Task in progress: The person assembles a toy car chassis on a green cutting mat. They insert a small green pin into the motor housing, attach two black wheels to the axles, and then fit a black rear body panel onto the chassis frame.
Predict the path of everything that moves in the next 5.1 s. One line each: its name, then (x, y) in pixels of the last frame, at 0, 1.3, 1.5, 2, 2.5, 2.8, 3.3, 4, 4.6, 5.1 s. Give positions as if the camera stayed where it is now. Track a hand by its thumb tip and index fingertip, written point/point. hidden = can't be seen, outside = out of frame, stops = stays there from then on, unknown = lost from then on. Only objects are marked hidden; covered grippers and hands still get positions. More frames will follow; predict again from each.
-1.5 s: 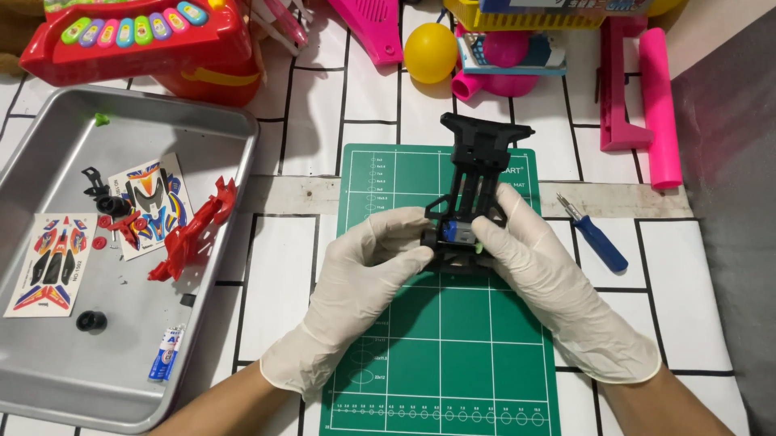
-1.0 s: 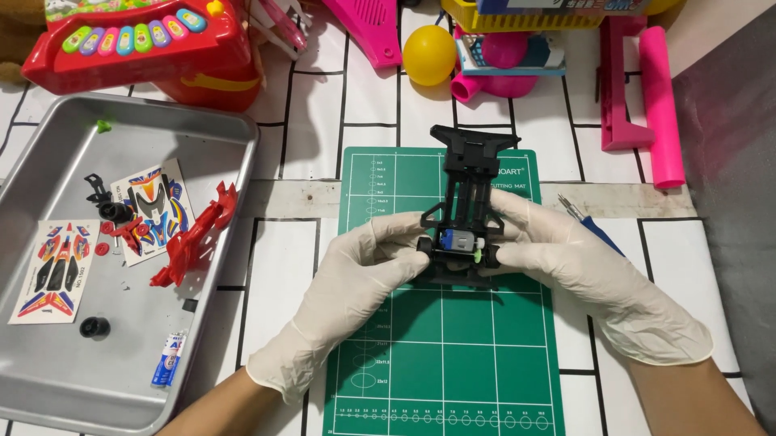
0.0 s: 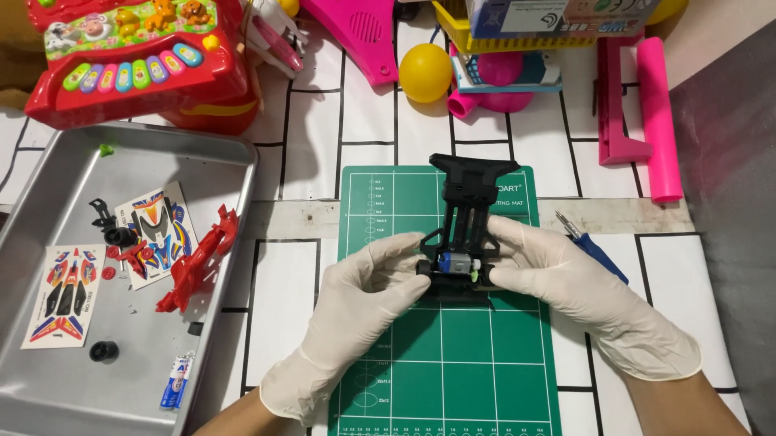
black toy car chassis: (466, 228) (448, 265) stops
thin metal axle: hidden hidden hidden hidden hidden (126, 260) (210, 252) (505, 267) (513, 267) (512, 262)
black wheel hub: (127, 239) (127, 239) (127, 239) (127, 239) (127, 239) (127, 239) (127, 239) (127, 239) (127, 239) (111, 231)
left hand: (426, 285)/(421, 241) (428, 308)/(418, 253) (398, 326)/(387, 268) (88, 270)/(89, 261) (124, 262)/(120, 263) (118, 264)/(106, 283) (187, 294)/(186, 276) (424, 279)/(412, 256) (120, 250)/(114, 213) (118, 243)/(115, 229)
right hand: (486, 275)/(457, 217) (474, 273)/(469, 250) (478, 267)/(472, 246) (489, 249)/(482, 234) (490, 250)/(483, 237) (489, 251)/(483, 238) (488, 265)/(479, 250) (530, 273)/(519, 259) (545, 250)/(532, 237) (543, 244)/(530, 232)

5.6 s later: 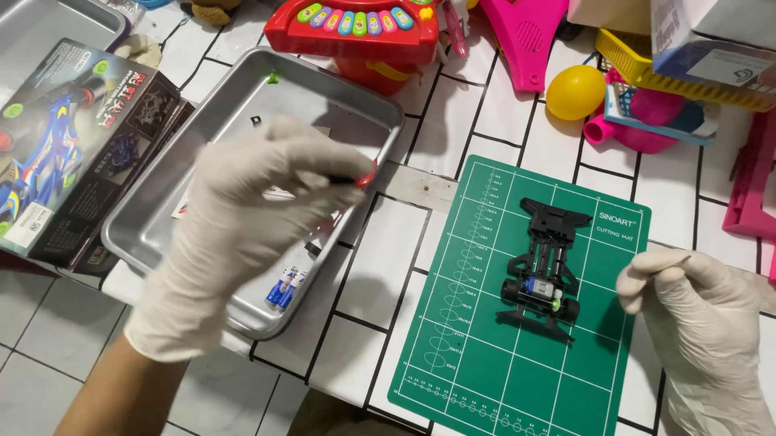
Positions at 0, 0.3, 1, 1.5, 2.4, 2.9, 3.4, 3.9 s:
thin metal axle: (633, 276) (639, 261) (564, 265) (565, 264) (562, 269) (565, 282) (567, 286) (573, 285)
black wheel hub: (343, 179) (563, 266) (554, 255) (557, 256) (558, 263) (567, 280) stops
left hand: (364, 197)/(359, 168) (551, 274)/(585, 245) (556, 273)/(568, 241) (556, 267)/(570, 237) (555, 274)/(573, 254) (565, 286)/(585, 261) (553, 287)/(576, 267) (549, 286)/(576, 265)
right hand: (660, 276)/(635, 265) (630, 267)/(616, 248) (577, 274)/(570, 265) (581, 271)/(571, 265) (576, 285)/(563, 275) (581, 286)/(559, 295) (580, 291)/(557, 296) (584, 291)/(579, 281)

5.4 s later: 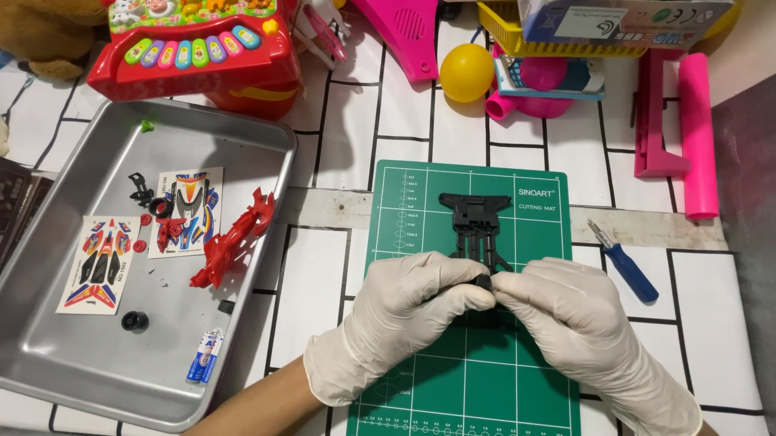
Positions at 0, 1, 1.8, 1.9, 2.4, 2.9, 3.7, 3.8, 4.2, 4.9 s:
black wheel hub: (483, 282) (486, 293) (480, 292) (483, 291) (487, 297) (490, 282) (487, 286) (486, 287) (482, 281) (508, 267)
left hand: (487, 304)/(481, 275) (483, 311)/(496, 278) (492, 315)/(485, 288) (495, 318)/(485, 284) (482, 302)/(499, 275) (487, 299)/(490, 258) (485, 304)/(486, 269) (488, 306)/(483, 273) (492, 304)/(477, 272) (484, 302)/(457, 276)
right hand: (499, 293)/(496, 280) (503, 297)/(491, 294) (495, 302)/(492, 288) (495, 301)/(495, 290) (499, 296)/(499, 296) (503, 290)/(503, 279) (500, 290)/(499, 281) (497, 293)/(496, 284) (493, 289)/(495, 275) (517, 267)/(517, 260)

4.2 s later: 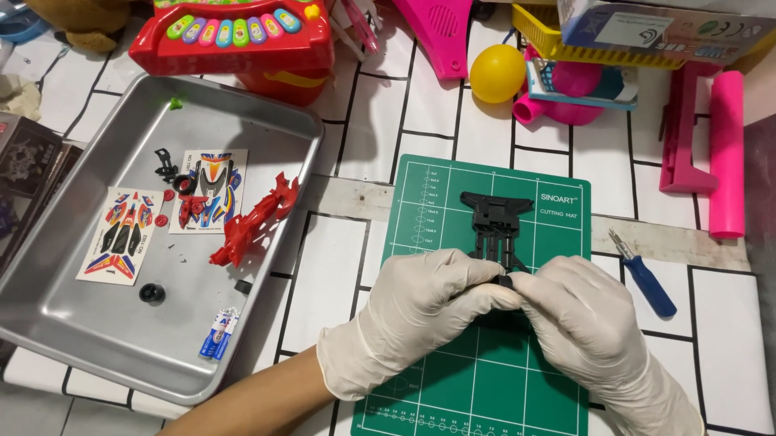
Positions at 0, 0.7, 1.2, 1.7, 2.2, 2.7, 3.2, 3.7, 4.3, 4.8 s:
black wheel hub: (503, 282) (529, 270) (518, 280) (507, 282) (516, 271) (505, 290) (502, 300) (499, 306) (499, 315) (498, 314)
black rubber tire: (242, 286) (242, 286) (242, 286) (298, 322) (497, 282) (488, 291) (495, 300) (493, 306) (494, 315) (494, 314)
left hand: (512, 305)/(499, 272) (513, 301)/(487, 273) (236, 299)/(254, 271) (307, 344)/(297, 333) (496, 298)/(508, 261) (485, 304)/(493, 269) (488, 313)/(493, 278) (490, 321)/(494, 286) (491, 331)/(493, 294) (495, 335)/(494, 289)
right hand: (514, 291)/(517, 277) (539, 271)/(539, 263) (523, 283)/(524, 278) (518, 288)/(517, 281) (524, 280)/(526, 267) (516, 296)/(514, 284) (510, 304)/(507, 292) (510, 312)/(508, 300) (511, 317)/(506, 308) (513, 319)/(511, 309)

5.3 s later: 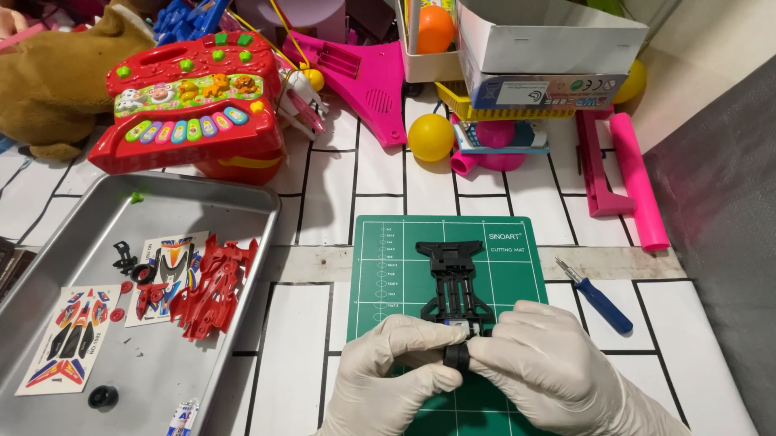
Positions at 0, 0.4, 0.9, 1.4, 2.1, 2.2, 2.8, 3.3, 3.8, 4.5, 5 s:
left hand: (460, 377)/(453, 331) (459, 377)/(448, 334) (460, 379)/(449, 338) (460, 376)/(452, 337) (462, 378)/(453, 339) (461, 378)/(451, 339) (458, 375)/(450, 338) (456, 373)/(452, 334) (454, 366)/(451, 330) (455, 376)/(442, 351) (454, 375)/(443, 348)

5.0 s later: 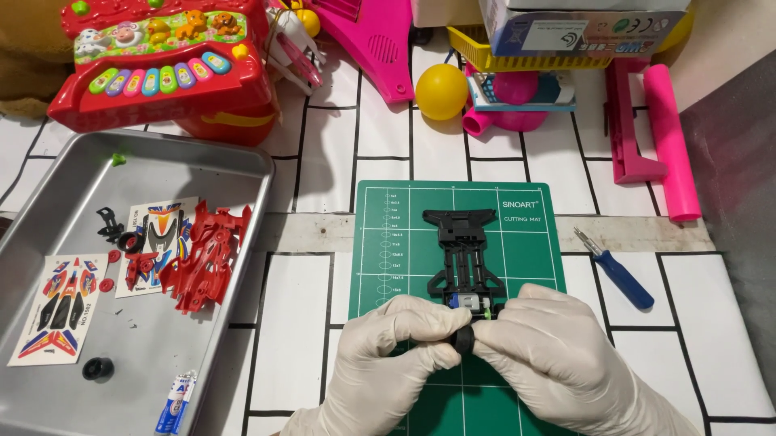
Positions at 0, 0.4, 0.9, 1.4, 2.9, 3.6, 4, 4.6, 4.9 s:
black wheel hub: (464, 339) (466, 345) (466, 345) (458, 316) stops
black rubber tire: (462, 339) (463, 345) (464, 345) (456, 316) stops
left hand: (463, 354)/(452, 327) (466, 363)/(453, 335) (467, 359)/(456, 333) (453, 331)/(454, 288) (451, 324)/(451, 292) (456, 329)/(457, 301) (452, 327)/(456, 288) (455, 332)/(456, 287) (452, 324)/(455, 290)
right hand: (474, 340)/(474, 334) (473, 343)/(475, 338) (475, 344)/(475, 340) (472, 325)/(471, 311) (482, 314)/(476, 295) (478, 318)/(475, 300) (479, 316)/(476, 300) (479, 321)/(476, 303) (480, 318)/(473, 297)

